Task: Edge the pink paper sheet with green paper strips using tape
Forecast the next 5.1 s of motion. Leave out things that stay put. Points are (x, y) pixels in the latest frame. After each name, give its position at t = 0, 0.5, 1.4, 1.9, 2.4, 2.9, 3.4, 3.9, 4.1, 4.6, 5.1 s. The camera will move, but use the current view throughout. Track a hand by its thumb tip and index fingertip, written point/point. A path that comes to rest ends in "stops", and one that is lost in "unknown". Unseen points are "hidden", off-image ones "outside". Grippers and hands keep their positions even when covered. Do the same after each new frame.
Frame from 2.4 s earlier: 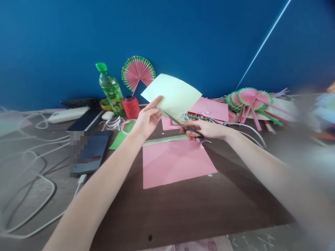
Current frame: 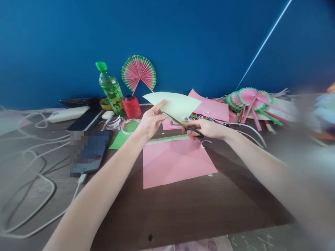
black-handled scissors: (185, 127) (193, 126) (207, 125) (208, 126) (207, 123) (208, 123) (210, 123) (214, 123) stops
pale green paper sheet: (175, 104) (157, 101) (164, 117) stops
white tape roll: (131, 127) (131, 127) (131, 127) (131, 127) (139, 124) (149, 121) (161, 116) (174, 119) stops
short pale green paper strip: hidden hidden (166, 133) (172, 148) stops
left hand: (167, 118)/(169, 100) (160, 117)/(155, 99) (166, 132)/(168, 124) (170, 145)/(174, 145) (145, 130)/(146, 130) unknown
right hand: (184, 133)/(184, 135) (191, 131)/(186, 131) (209, 129)/(203, 122) (210, 130)/(205, 123) (209, 126)/(206, 121) (210, 125)/(205, 120) (187, 119)/(180, 116) (179, 126)/(173, 115) (180, 127)/(173, 116) (180, 127)/(176, 122) (181, 126)/(178, 120)

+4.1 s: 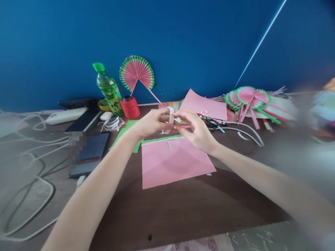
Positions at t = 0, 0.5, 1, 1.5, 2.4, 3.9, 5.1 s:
white tape roll: (169, 119) (168, 118) (170, 118) (175, 119) (178, 127) (177, 121) (174, 115)
left hand: (176, 129)/(176, 122) (176, 128)/(177, 120) (177, 130)/(177, 122) (179, 129)/(183, 126) (185, 128)/(184, 127) (181, 118)/(180, 122) (179, 123)/(177, 124)
right hand: (178, 127)/(171, 116) (178, 127)/(174, 122) (179, 126)/(176, 121) (179, 123)/(181, 122) (181, 119)/(184, 118) (181, 119)/(182, 119) (184, 120)/(185, 122)

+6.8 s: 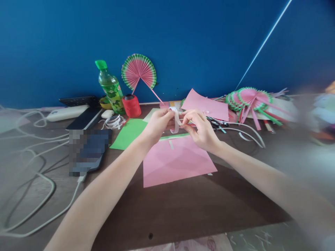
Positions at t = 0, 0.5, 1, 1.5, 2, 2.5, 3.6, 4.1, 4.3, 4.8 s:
white tape roll: (175, 119) (175, 120) (177, 123) (175, 126) (155, 117) (139, 128) stops
short pale green paper strip: (172, 144) (172, 144) (172, 144) (172, 144) (172, 144) hidden (192, 145) (190, 143) (190, 151) (190, 151)
left hand: (175, 113)/(181, 116) (181, 124)/(188, 119) (185, 125)/(193, 125) (181, 125)/(188, 127) (156, 120)/(160, 123) (169, 133)/(165, 132) (176, 140)/(186, 139) (160, 134)/(167, 136) (155, 135)/(162, 138) (167, 148)/(176, 140)
right hand: (183, 125)/(184, 128) (185, 120)/(186, 119) (181, 121)/(194, 113) (183, 122)/(194, 114) (176, 131)/(180, 126) (173, 148)/(179, 144) (194, 144)/(193, 143) (191, 146)/(189, 141) (188, 149)/(187, 140) (183, 150)/(185, 141)

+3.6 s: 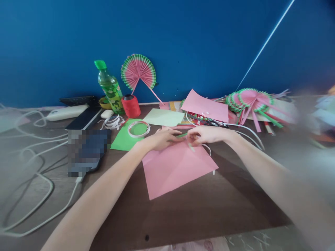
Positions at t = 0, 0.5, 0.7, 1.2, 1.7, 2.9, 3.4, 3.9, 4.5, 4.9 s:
pink sheet with green edge: (178, 165) (177, 166) (177, 166) (175, 168) (174, 174) stops
short pale green paper strip: (191, 147) (189, 145) (189, 152) (189, 152) hidden (184, 147) (184, 145) (178, 141) (184, 142) (186, 144)
long pale green paper strip: hidden (161, 143) (161, 143) hidden hidden (148, 152) (148, 153) (156, 148) (146, 151) (153, 151)
left hand: (175, 142)/(185, 141) (159, 135)/(166, 137) (153, 136)/(161, 139) (166, 150)/(175, 142) (164, 157)/(175, 147) (172, 154)/(181, 149) (171, 154)/(181, 148) (169, 141)/(172, 145) (178, 140)/(179, 146) (181, 142)/(181, 147)
right hand: (193, 146)/(192, 144) (189, 147)/(188, 143) (187, 150)/(186, 141) (182, 151)/(184, 142) (178, 160)/(184, 152) (190, 146)/(182, 147) (191, 140)/(184, 142) (186, 137)/(181, 135) (195, 128)/(191, 128) (193, 133)/(190, 135)

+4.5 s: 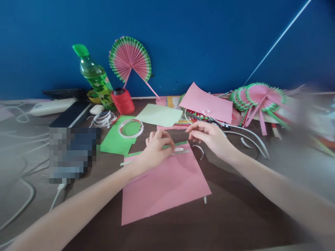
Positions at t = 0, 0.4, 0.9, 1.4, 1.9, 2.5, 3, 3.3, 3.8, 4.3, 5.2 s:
long pale green paper strip: (133, 161) (142, 159) (143, 159) (143, 158) (144, 158) (145, 158) (145, 158) (145, 159) (145, 158) (137, 159) (138, 159)
left hand: (171, 147)/(172, 153) (176, 147)/(175, 153) (176, 147)/(175, 154) (178, 148)/(176, 153) (179, 147)/(176, 152) (178, 148)/(176, 152) (180, 147)/(176, 152) (179, 147)/(176, 152) (179, 148)/(176, 153) (173, 146)/(174, 149) (173, 149)/(174, 152)
right hand: (192, 134)/(187, 134) (190, 139)/(186, 140) (187, 142)/(186, 144) (190, 143)/(190, 144) (190, 144)/(189, 145) (187, 147)/(186, 147) (185, 149)/(187, 148) (185, 150)/(187, 147) (184, 150)/(187, 148) (184, 150)/(187, 148) (183, 150)/(186, 151)

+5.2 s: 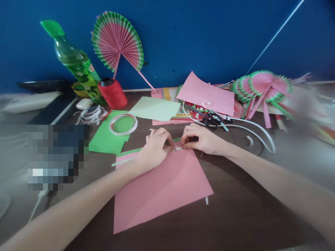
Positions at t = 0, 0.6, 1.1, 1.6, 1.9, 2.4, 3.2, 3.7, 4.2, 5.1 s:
white tape roll: (123, 124) (123, 124) (123, 124) (123, 124) (123, 124) (123, 124) (128, 123) (136, 113) (150, 122) (156, 135)
long pale green paper strip: (130, 160) (129, 160) (129, 160) (129, 160) (129, 160) (129, 160) (149, 157) stops
left hand: (170, 146)/(171, 150) (171, 146)/(170, 150) (170, 146)/(170, 150) (170, 146)/(170, 150) (170, 146)/(170, 150) (170, 146)/(170, 150) (135, 131)/(127, 130) (140, 118)/(134, 120) (158, 126)/(151, 124) (159, 132)/(159, 130)
right hand: (181, 147)/(184, 148) (181, 148)/(177, 148) (181, 149)/(178, 149) (181, 148)/(181, 150) (181, 148)/(178, 151) (183, 148)/(178, 153) (190, 140)/(185, 146) (183, 130)/(183, 132) (161, 111)/(152, 105) (158, 112)/(153, 100)

